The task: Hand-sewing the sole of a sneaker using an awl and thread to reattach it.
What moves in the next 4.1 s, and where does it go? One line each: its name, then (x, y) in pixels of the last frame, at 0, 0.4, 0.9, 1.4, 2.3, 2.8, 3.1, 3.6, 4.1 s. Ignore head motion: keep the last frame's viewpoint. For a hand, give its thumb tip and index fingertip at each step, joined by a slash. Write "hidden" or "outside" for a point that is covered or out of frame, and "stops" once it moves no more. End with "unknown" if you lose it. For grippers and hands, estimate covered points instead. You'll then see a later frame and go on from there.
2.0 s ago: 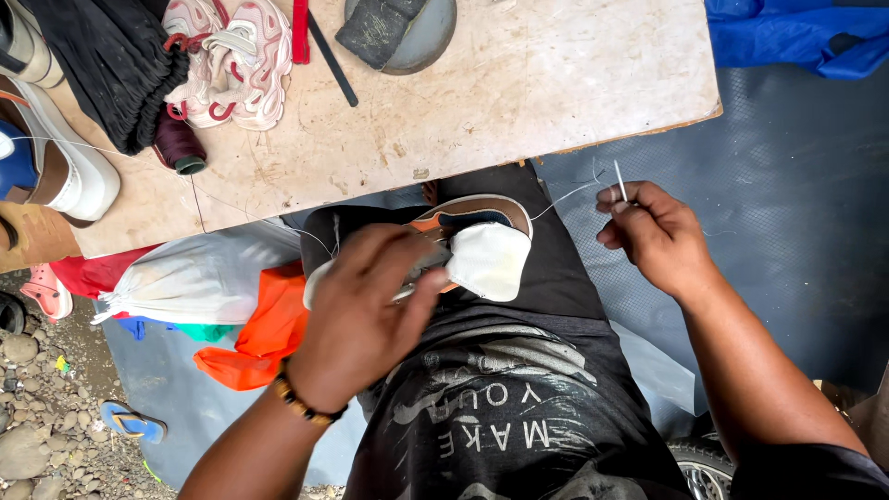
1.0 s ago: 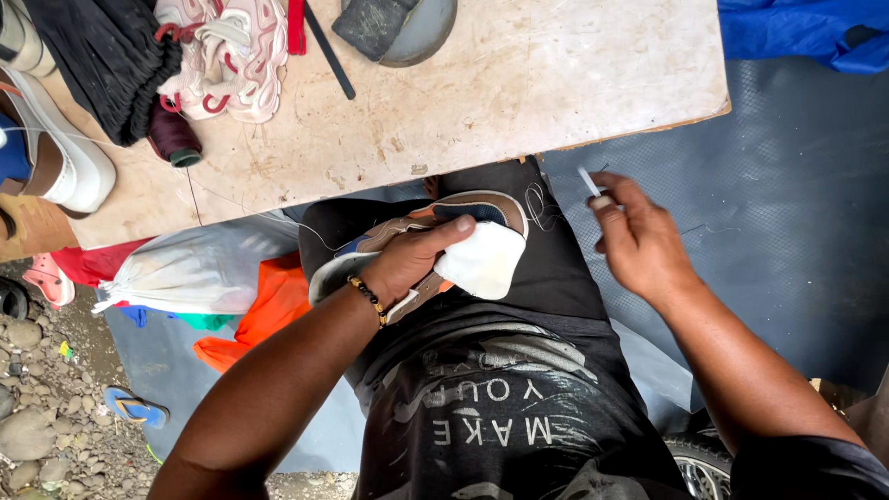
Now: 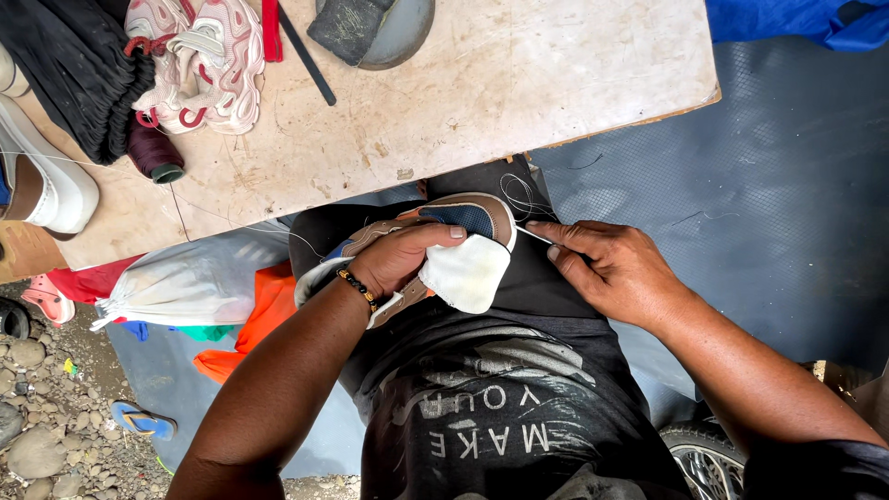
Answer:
brown, blue and white sneaker: (414, 253) (413, 254) (413, 254) (406, 254) (375, 285) (388, 283) (388, 283) (428, 261) (429, 254)
sewing awl with dark wooden handle: (556, 244) (554, 242) (543, 235) (520, 232) (539, 220) (563, 208) (562, 212) (553, 220) (533, 223)
white sewing thread: (517, 192) (517, 192) (517, 192) (517, 192) (216, 259) (272, 312) (353, 372) (293, 257) (308, 260)
left hand: (454, 239)/(469, 237) (455, 240)/(469, 238) (463, 252)/(479, 252) (469, 253)/(478, 258) (328, 296)/(338, 260) (268, 329)/(270, 320) (283, 458)/(298, 445) (432, 265)/(449, 241) (462, 251)/(482, 236)
right hand: (552, 251)/(527, 226) (553, 248)/(528, 224) (552, 245)/(523, 230) (523, 236)/(502, 228) (537, 229)/(514, 217) (571, 219)/(545, 206) (565, 219)/(543, 207) (554, 221)/(541, 211) (534, 222)/(544, 222)

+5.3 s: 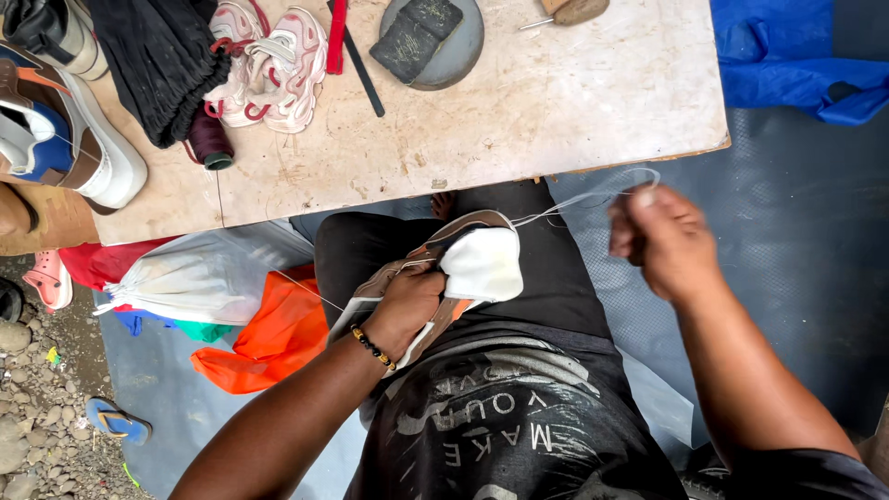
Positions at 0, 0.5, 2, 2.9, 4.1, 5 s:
brown, blue and white sneaker: (433, 281) (453, 281) (439, 299) (442, 295) (455, 284) (454, 284)
sewing awl with dark wooden handle: (642, 222) (566, 250) (743, 240) (563, 248) (514, 285) (572, 254)
white sewing thread: (569, 203) (554, 224) (594, 213) (311, 249) (333, 261) (333, 261)
left hand: (456, 275)/(470, 256) (425, 314)/(443, 299) (346, 315)/(332, 330) (377, 319)/(354, 310) (505, 288)/(507, 272) (483, 257)/(493, 247)
right hand: (630, 197)/(614, 216) (520, 265)/(553, 255) (734, 228)/(723, 172) (518, 257)/(555, 260) (501, 290)/(478, 258) (568, 258)/(542, 232)

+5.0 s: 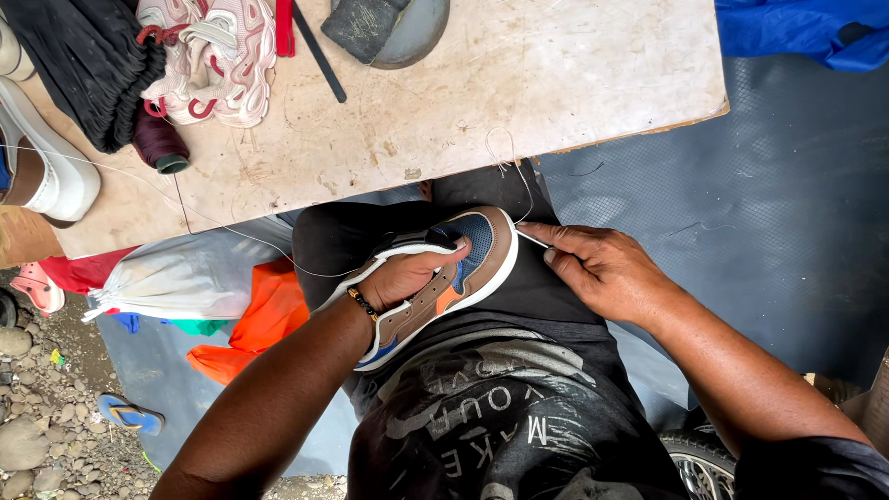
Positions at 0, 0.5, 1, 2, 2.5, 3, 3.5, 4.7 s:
brown, blue and white sneaker: (433, 282) (434, 282) (426, 282) (430, 277) (422, 294) (412, 314) (432, 287) (427, 276)
sewing awl with dark wooden handle: (553, 249) (551, 242) (526, 236) (532, 218) (556, 219) (553, 223) (541, 221) (615, 207)
white sewing thread: (299, 267) (299, 267) (299, 267) (299, 267) (267, 269) (291, 316) (309, 274) (558, 194)
left hand: (462, 252)/(473, 240) (469, 250)/(480, 238) (473, 254)/(487, 239) (469, 257)/(486, 249) (359, 344)/(353, 294) (350, 411)/(376, 397) (438, 278)/(449, 251) (455, 251)/(462, 239)
right hand: (550, 254)/(521, 226) (555, 250)/(522, 227) (535, 239)/(522, 239) (531, 215)/(529, 216) (545, 233)/(538, 216) (543, 234)/(536, 216) (534, 222)/(538, 220) (612, 188)/(594, 213)

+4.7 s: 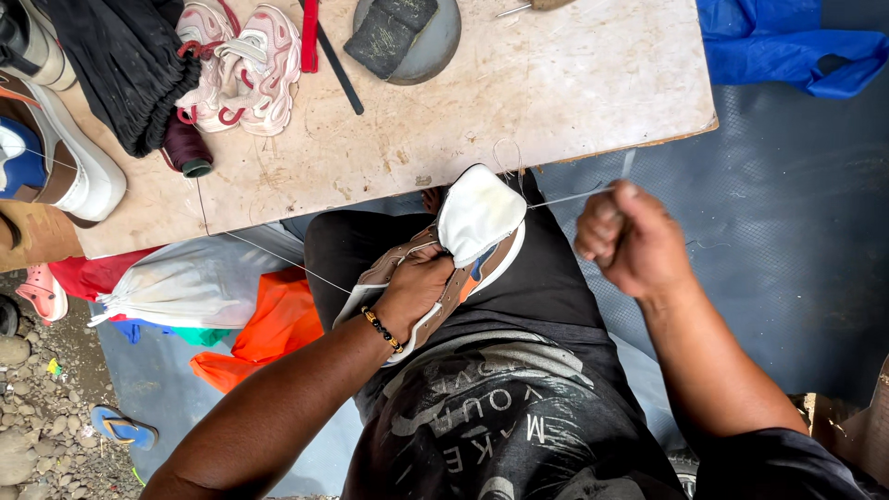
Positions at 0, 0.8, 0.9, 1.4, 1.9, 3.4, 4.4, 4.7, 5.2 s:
brown, blue and white sneaker: (438, 278) (430, 294) (432, 294) (443, 284) (453, 291) stops
sewing awl with dark wooden handle: (617, 208) (552, 230) (556, 233) (576, 227) (578, 228) (629, 245) (571, 242) (569, 238) (576, 232)
white sewing thread: (563, 200) (338, 272) (340, 276) (539, 219) (541, 222) (414, 180) (536, 222) (532, 215) (535, 222)
left hand: (465, 255)/(471, 244) (253, 284)/(258, 289) (274, 280)/(271, 279) (505, 251)/(512, 186) (472, 240)/(479, 190) (561, 236)/(566, 233) (517, 206)/(511, 212) (514, 208)/(511, 211) (519, 215)/(513, 216)
right hand: (614, 191)/(598, 214) (519, 241)/(541, 240) (527, 239)/(543, 234) (563, 228)/(553, 218) (573, 233)/(561, 219) (601, 249)/(603, 264) (564, 248)/(555, 232) (560, 240)/(552, 226) (566, 234)/(556, 223)

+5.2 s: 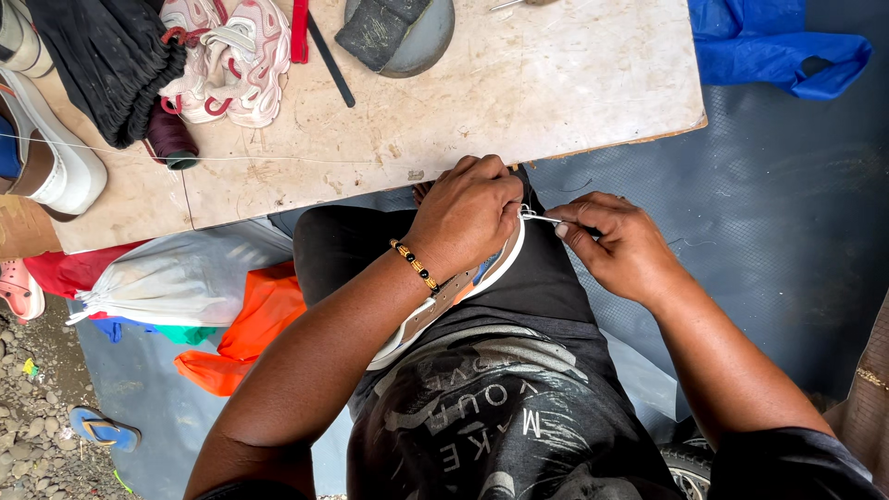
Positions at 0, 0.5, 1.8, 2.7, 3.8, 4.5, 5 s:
brown, blue and white sneaker: (447, 289) (447, 288) (429, 286) (428, 284) (383, 262) (361, 237) (316, 229)
sewing awl with dark wooden handle: (569, 224) (570, 212) (553, 217) (604, 204) (478, 50) stops
white sewing thread: (529, 214) (529, 207) (302, 249) (320, 321) (290, 299) stops
left hand: (513, 206)/(507, 207) (513, 205)/(505, 210) (372, 307)/(368, 281) (294, 338)/(294, 338) (332, 283)/(341, 241) (368, 293)/(329, 248) (370, 332)/(370, 307)
right hand: (560, 226)/(549, 215) (542, 212)/(550, 165) (510, 236)/(539, 216) (570, 203)/(569, 213) (471, 72)/(473, 25) (304, 80)/(288, 63) (284, 71)/(295, 37)

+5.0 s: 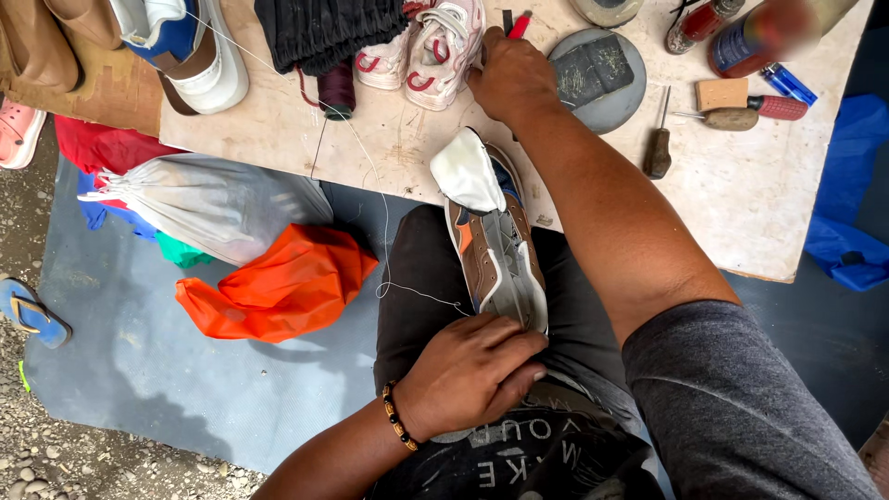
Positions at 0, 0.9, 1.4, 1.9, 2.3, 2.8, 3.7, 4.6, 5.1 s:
brown, blue and white sneaker: (496, 243) (508, 271) (504, 281) (507, 281) (499, 276) (495, 267) (492, 239) (505, 294) (513, 276)
red utility knife: (515, 33) (622, 246) (611, 280) (578, 305) (518, 279) (502, 223) (499, 212) (517, 277) (609, 279)
white sewing thread: (386, 285) (386, 285) (386, 285) (386, 285) (382, 282) (382, 279) (388, 233) (392, 249) (387, 241)
left hand: (542, 366)/(539, 341) (523, 304)/(481, 233) (523, 351)/(534, 329) (517, 298)/(487, 234) (490, 286)/(489, 240) (478, 289)/(485, 238) (467, 303)/(449, 302) (481, 314)/(462, 282) (525, 306)/(479, 232)
right hand: (473, 74)/(495, 50) (651, 276)/(616, 269) (643, 320)/(623, 283) (607, 370)/(595, 325) (531, 330)/(511, 284) (503, 267)/(501, 224) (503, 239)/(500, 203) (532, 319)/(520, 282) (608, 319)/(602, 302)

